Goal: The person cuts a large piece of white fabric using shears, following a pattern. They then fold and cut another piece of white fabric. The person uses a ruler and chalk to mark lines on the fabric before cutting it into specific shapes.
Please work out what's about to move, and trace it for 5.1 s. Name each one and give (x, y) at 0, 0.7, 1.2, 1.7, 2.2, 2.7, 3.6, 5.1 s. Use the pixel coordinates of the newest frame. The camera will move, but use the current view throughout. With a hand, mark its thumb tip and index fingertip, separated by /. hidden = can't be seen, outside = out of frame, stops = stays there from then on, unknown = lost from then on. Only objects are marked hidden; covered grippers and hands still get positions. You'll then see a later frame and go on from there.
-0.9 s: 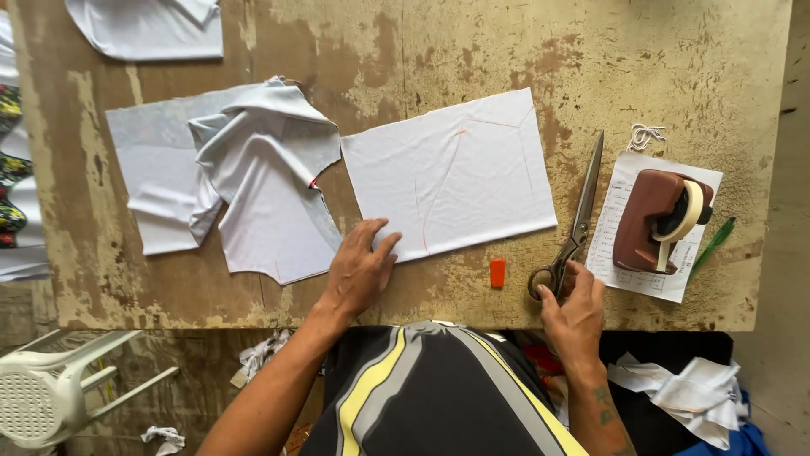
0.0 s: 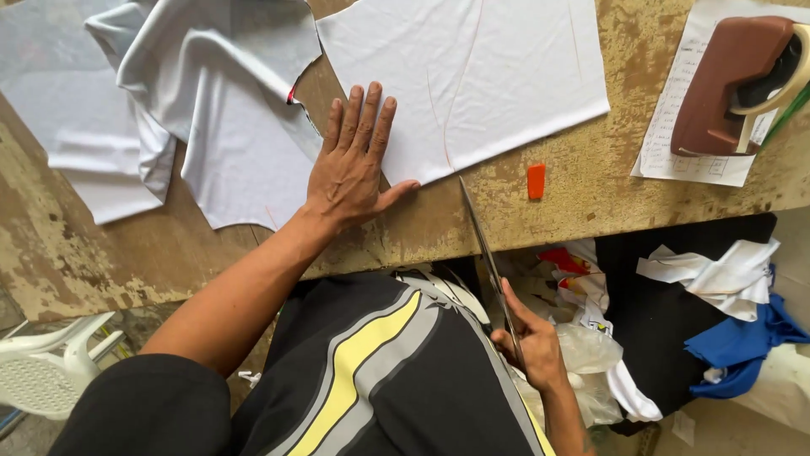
large metal shears: (492, 272) (472, 252) (446, 240) (419, 233) (415, 206) (435, 179) (476, 117) (650, 192)
white fabric piece with orange chalk lines: (466, 76) (466, 76) (466, 76) (462, 81) (465, 71) (470, 57) (481, 29) (618, 35)
left hand: (422, 182)/(391, 102) (420, 181)/(385, 100) (416, 177)/(387, 85) (406, 143)/(380, 40) (407, 144)/(377, 44) (407, 142)/(376, 38) (407, 140)/(383, 30) (523, 134)/(521, 89)
right hand: (493, 334)/(505, 284) (459, 307)/(483, 258) (416, 294)/(453, 250) (391, 275)/(426, 244) (415, 247)/(419, 225) (417, 222)/(441, 197) (473, 153)/(475, 142) (633, 260)/(662, 198)

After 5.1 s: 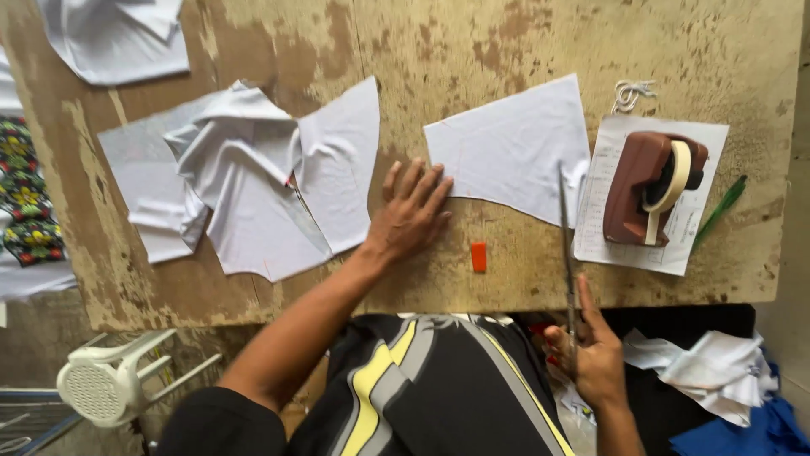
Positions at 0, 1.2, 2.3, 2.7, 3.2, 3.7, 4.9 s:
large metal shears: (568, 272) (449, 292) (445, 270) (506, 246) (498, 200) (496, 198) (589, 221)
white fabric piece with orange chalk lines: (519, 146) (480, 184) (475, 179) (475, 176) (474, 169) (473, 167) (491, 175)
small white fabric scrap: hidden hidden hidden hidden (420, 205) (418, 205) (485, 296)
left hand: (453, 215)/(451, 181) (405, 246)/(414, 217) (404, 245)/(411, 216) (405, 243)/(410, 214) (406, 241)/(409, 212) (405, 240)/(409, 213) (450, 229)/(456, 207)
right hand: (549, 334)/(584, 279) (431, 343)/(458, 306) (437, 320)/(453, 287) (532, 293)/(519, 255) (525, 239)/(505, 205) (524, 233)/(507, 199) (576, 277)/(594, 229)

